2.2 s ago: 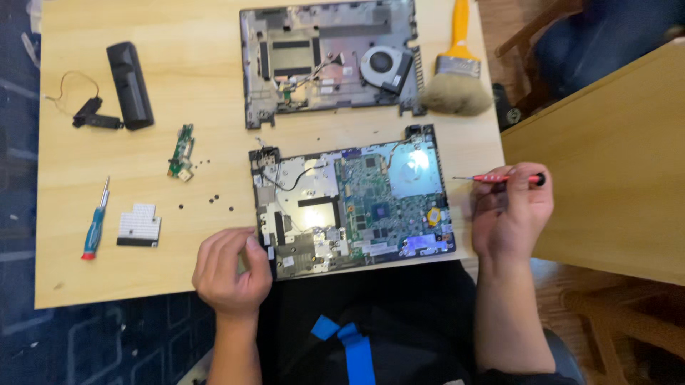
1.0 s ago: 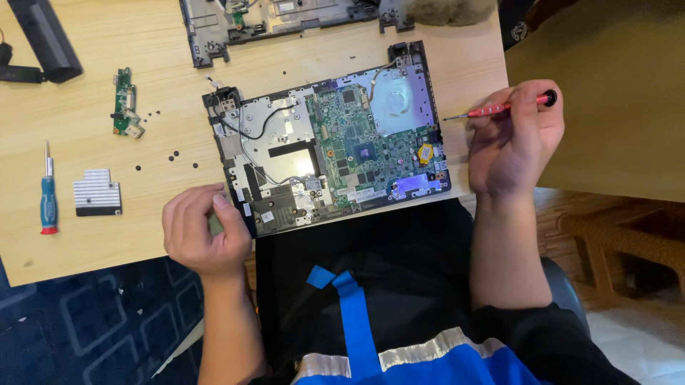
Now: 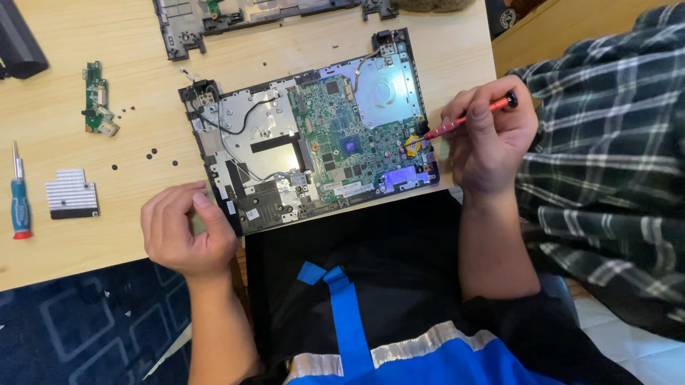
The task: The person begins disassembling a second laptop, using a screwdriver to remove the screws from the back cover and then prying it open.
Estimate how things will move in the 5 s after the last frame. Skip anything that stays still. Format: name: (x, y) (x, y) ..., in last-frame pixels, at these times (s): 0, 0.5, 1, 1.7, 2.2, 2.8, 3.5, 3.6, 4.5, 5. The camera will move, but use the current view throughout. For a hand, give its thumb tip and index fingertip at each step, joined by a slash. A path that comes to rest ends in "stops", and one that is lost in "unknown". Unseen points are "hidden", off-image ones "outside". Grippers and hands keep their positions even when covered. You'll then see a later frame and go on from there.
red precision screwdriver: (464, 120) (459, 121) (461, 120) (459, 119) (459, 120) (463, 122) (498, 103) (499, 103) (496, 102) (493, 101)
right hand: (481, 99)/(477, 107) (473, 98)/(476, 108) (474, 97)/(480, 104) (474, 98)/(480, 106) (471, 99)/(478, 106) (480, 99)/(482, 107) (531, 76)/(518, 94) (530, 76)/(519, 93) (525, 76)/(517, 91) (525, 74)/(516, 91)

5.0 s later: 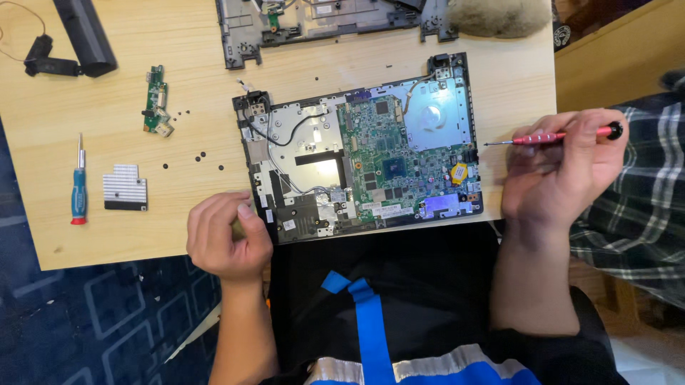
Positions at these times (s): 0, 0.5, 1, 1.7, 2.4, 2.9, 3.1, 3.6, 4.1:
red precision screwdriver: (552, 137) (553, 136) (552, 134) (548, 129) (534, 162) (482, 221) (542, 155) (525, 158) (461, 212)
left hand: (238, 206)/(247, 203) (237, 206)/(247, 201) (238, 208)/(249, 204) (237, 203)/(247, 199) (343, 228)/(334, 215) (402, 250)/(399, 240) (250, 136)/(245, 125) (226, 126)/(212, 104) (295, 206)/(270, 179)
right hand: (593, 114)/(579, 129) (593, 112)/(576, 129) (586, 112)/(577, 127) (586, 109)/(575, 119) (562, 143)/(556, 153) (506, 210)/(509, 208) (575, 132)/(569, 145) (550, 140)/(550, 148) (455, 201)/(465, 207)

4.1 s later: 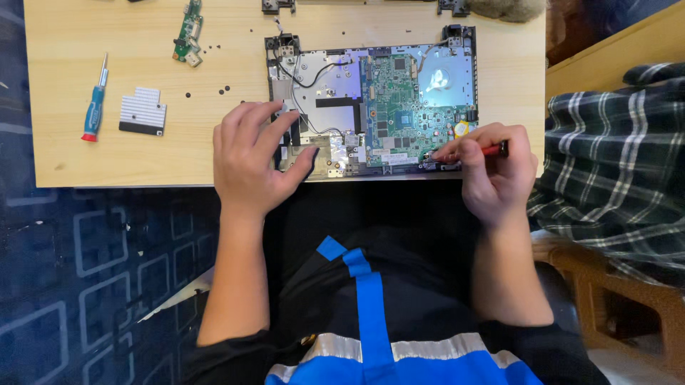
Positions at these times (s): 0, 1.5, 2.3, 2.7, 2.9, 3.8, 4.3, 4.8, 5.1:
red precision screwdriver: (469, 153) (446, 157) (451, 151) (457, 152) (457, 157) (495, 159) (447, 152) (429, 153) (419, 159)
left hand: (315, 144)/(297, 114) (310, 141)/(293, 119) (306, 140)/(292, 119) (305, 139)/(293, 118) (304, 138)/(292, 118) (432, 158)/(426, 155) (354, 31)/(351, 11) (216, 99)/(206, 79) (211, 103)/(203, 86)
right hand: (465, 140)/(472, 151) (426, 172)/(450, 152) (440, 157)/(456, 149) (447, 160)/(452, 142) (441, 168)/(454, 134) (491, 153)/(516, 142) (440, 146)/(457, 149) (423, 149)/(445, 151) (416, 161)/(428, 162)

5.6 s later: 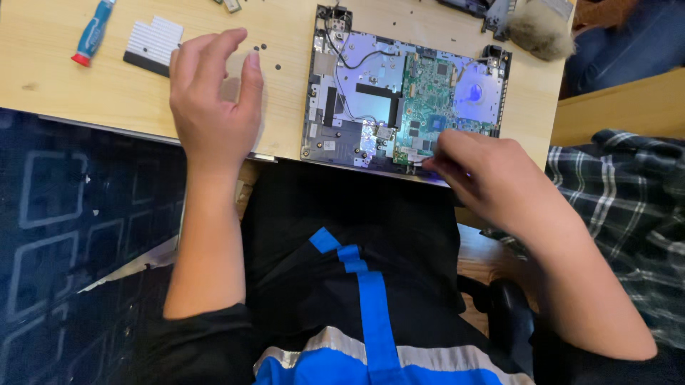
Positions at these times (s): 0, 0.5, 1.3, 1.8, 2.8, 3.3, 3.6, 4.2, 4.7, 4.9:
red precision screwdriver: (432, 164) (443, 158) (465, 161) (470, 168) (469, 161) (458, 160) (440, 154) (425, 156) (413, 150) (415, 154)
left hand: (250, 55)/(244, 37) (253, 58)/(248, 37) (351, 127)/(352, 109) (408, 171)/(413, 156) (424, 155)/(425, 153) (382, 23)/outside (267, 54)/(270, 33) (252, 73)/(254, 57) stops
right hand: (434, 168)/(454, 169) (444, 167)/(429, 133) (461, 155)/(478, 140) (466, 162)/(483, 151) (467, 152)/(482, 144) (451, 155)/(464, 149) (431, 146)/(444, 145) (407, 164)/(434, 145) (407, 151)/(433, 152) (438, 156)/(434, 159)

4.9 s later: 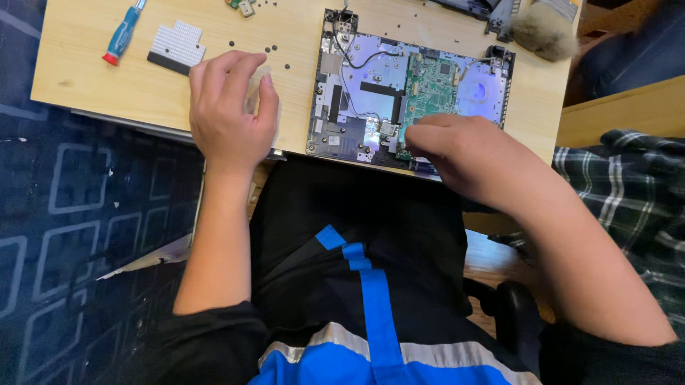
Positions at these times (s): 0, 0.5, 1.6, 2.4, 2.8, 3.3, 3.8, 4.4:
red precision screwdriver: (417, 151) (423, 144) (436, 151) (493, 148) (529, 167) (528, 167) (526, 169) (539, 174)
left hand: (263, 76)/(265, 58) (265, 77)/(266, 62) (269, 76)/(270, 62) (413, 113)/(416, 111) (425, 107)/(438, 49) (397, 159)/(425, 131) (413, 154)/(429, 150) (394, 161)/(417, 148)
right hand: (440, 153)/(436, 155) (400, 160)/(414, 126) (431, 152)/(432, 135) (486, 139)/(504, 125) (538, 158)/(559, 141) (537, 155)/(554, 143) (527, 153)/(546, 139) (546, 160)/(567, 152)

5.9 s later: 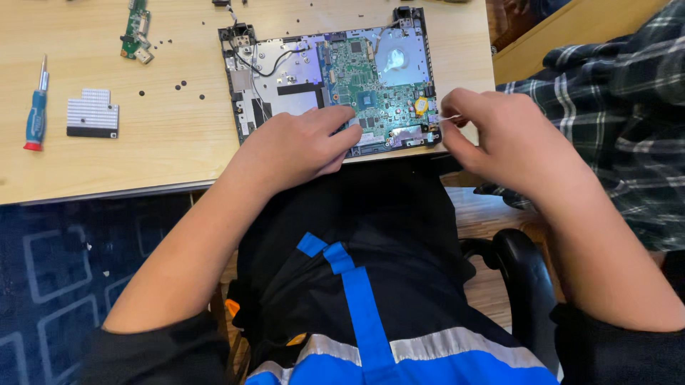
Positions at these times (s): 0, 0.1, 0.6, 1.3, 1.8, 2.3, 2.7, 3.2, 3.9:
red precision screwdriver: (453, 118) (450, 120) (454, 121) (460, 121) (480, 122) (491, 122) (474, 123) (481, 139) hidden
left hand: (337, 141)/(344, 133) (336, 144)/(344, 134) (338, 144)/(345, 133) (351, 145)/(361, 130) (418, 137)/(417, 117) (333, 24)/(329, 37) (357, 153)/(377, 114) (357, 148)/(385, 124) (385, 146)/(389, 142)
right hand: (451, 127)/(452, 122) (440, 115)/(473, 116) (449, 120)/(445, 97) (469, 132)/(440, 102) (477, 122)/(479, 101) (488, 120)/(505, 102) (471, 116)/(482, 102) (478, 122)/(495, 97) (403, 154)/(403, 157)

